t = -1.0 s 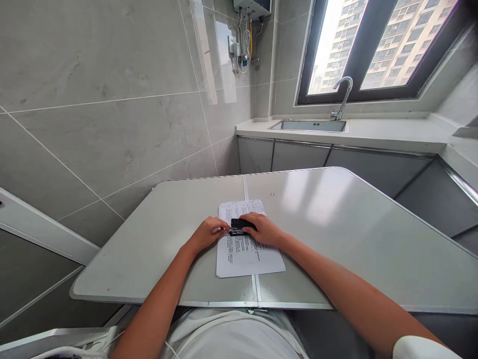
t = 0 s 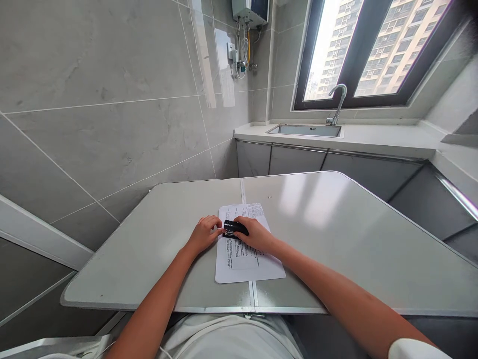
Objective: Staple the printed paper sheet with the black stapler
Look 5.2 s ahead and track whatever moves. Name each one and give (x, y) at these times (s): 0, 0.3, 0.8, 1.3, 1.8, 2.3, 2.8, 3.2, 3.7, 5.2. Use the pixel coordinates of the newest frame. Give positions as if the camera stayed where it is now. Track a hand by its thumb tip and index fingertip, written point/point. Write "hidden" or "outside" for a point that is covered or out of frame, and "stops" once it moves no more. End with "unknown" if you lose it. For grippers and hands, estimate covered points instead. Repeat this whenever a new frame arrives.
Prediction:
black stapler: (235, 229) (255, 235) (278, 233) (268, 236) (274, 245) (269, 221) (269, 225) (263, 222) (255, 222) (249, 224)
printed paper sheet: (246, 245) (267, 250) (288, 247) (282, 247) (282, 250) (247, 246) (229, 249) (234, 251) (235, 256) (235, 256)
left hand: (223, 229)/(221, 230) (222, 228)/(221, 231) (221, 230)/(220, 233) (227, 233)/(229, 235) (242, 234)/(248, 225) (226, 222)/(229, 215) (238, 241)/(240, 227) (248, 250)/(251, 233) (248, 256)/(253, 234) (247, 258)/(253, 237)
right hand: (236, 233)/(233, 227) (260, 241)/(256, 237) (282, 241)/(276, 234) (270, 245)/(266, 238) (285, 253)/(259, 244) (269, 226)/(261, 217) (272, 231)/(268, 227) (260, 227)/(252, 219) (251, 227)/(243, 215) (251, 224)/(239, 222)

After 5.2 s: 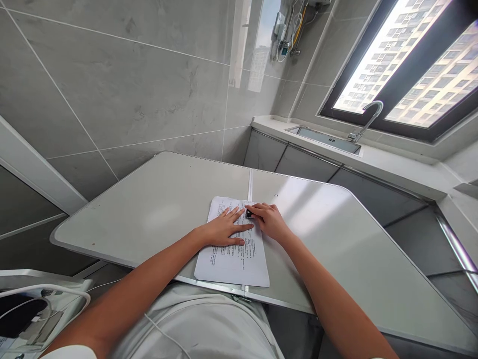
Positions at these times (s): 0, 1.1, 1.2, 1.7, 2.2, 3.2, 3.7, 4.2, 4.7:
black stapler: (253, 214) (264, 199) (256, 204) (255, 216) (287, 223) (233, 215) (220, 209) stops
printed paper sheet: (232, 240) (232, 240) (232, 240) (244, 245) (274, 244) (214, 234) (203, 225) stops
left hand: (245, 245)/(255, 227) (243, 240)/(250, 217) (236, 217)/(242, 206) (214, 203)/(219, 200) (217, 194)/(217, 190) (203, 184)/(207, 184) (203, 188)/(204, 187) (205, 185)/(206, 189) (203, 184)/(205, 189)
right hand: (255, 215)/(244, 209) (269, 205)/(267, 196) (259, 208)/(257, 200) (261, 222)/(255, 209) (297, 198)/(290, 201) (222, 194)/(227, 185) (241, 187)/(236, 186) (228, 193)/(231, 189) (231, 202)/(230, 207)

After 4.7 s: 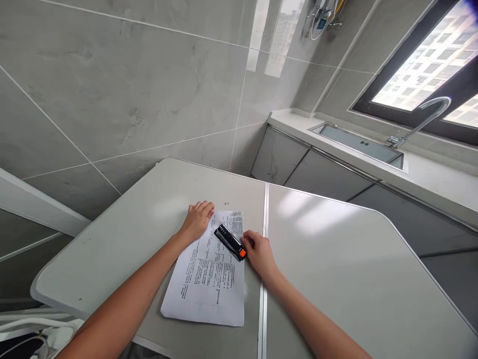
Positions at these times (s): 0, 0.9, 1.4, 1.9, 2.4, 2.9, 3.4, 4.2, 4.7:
black stapler: (231, 242) (231, 242) (231, 242) (268, 263) (263, 257) (262, 259) (263, 266) stops
printed paper sheet: (209, 265) (246, 293) (261, 287) stops
left hand: (212, 211)/(213, 216) (231, 230)/(233, 224) (246, 243)/(256, 243) (251, 244)/(266, 243) (247, 257)/(265, 249) (257, 264)/(261, 253) (253, 281)/(261, 255) (250, 272)/(257, 261) (250, 275)/(249, 265)
right hand: (245, 239)/(244, 245) (281, 260)/(274, 264) (289, 257)/(284, 245) (272, 278)/(274, 259) (276, 270)/(270, 252) (279, 270)/(272, 257) (273, 275)/(269, 264) (290, 271)/(287, 268) (297, 274)/(304, 292)

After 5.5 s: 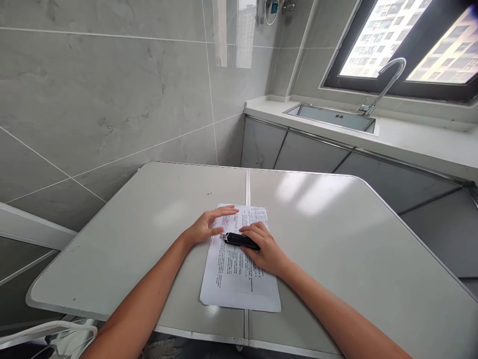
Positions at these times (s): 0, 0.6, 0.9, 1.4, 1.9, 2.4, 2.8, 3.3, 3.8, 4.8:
black stapler: (241, 241) (240, 233) (257, 229) (247, 242) (246, 242) stops
left hand: (228, 230)/(238, 214) (228, 214)/(240, 214) (225, 216)/(229, 209) (224, 211)/(225, 210) (225, 210)/(232, 205) (224, 210)/(234, 206) (216, 204)/(218, 205) (209, 203)/(215, 203) (215, 208)/(213, 204) (227, 217)/(227, 214)
right hand: (245, 247)/(240, 238) (249, 245)/(235, 240) (261, 234)/(252, 225) (248, 240)/(247, 230) (229, 216)/(223, 218) (227, 218)/(223, 222) (271, 201)/(266, 199) (276, 199)/(271, 199) (273, 198)/(272, 193) (245, 245)/(241, 237)

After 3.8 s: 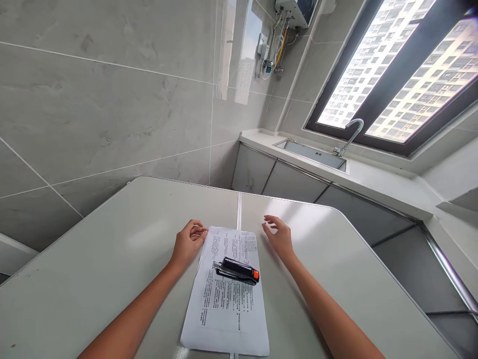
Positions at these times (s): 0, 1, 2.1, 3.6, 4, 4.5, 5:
black stapler: (238, 271) (234, 268) (241, 264) (279, 251) (268, 259) (259, 254) (258, 254)
left hand: (209, 231)/(206, 227) (219, 242)/(219, 238) (225, 261)/(231, 258) (236, 283)/(243, 259) (238, 286)/(246, 262) unknown
right hand: (265, 225)/(264, 219) (235, 275)/(232, 264) (242, 267)/(241, 261) (277, 253)/(276, 249) (263, 266)/(260, 258) (259, 255)/(250, 243) (257, 256)/(249, 246)

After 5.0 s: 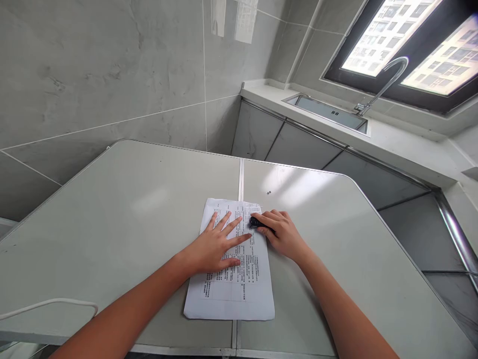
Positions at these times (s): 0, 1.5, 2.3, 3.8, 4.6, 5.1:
black stapler: (260, 223) (246, 226) (283, 255) (196, 249) stops
printed paper sheet: (231, 257) (231, 257) (283, 267) (239, 273) (191, 261) (194, 262)
right hand: (260, 226)/(250, 215) (249, 230)/(251, 228) (281, 244)/(275, 240) (221, 219)/(228, 199) (199, 227)/(197, 210) (218, 216)/(226, 209)

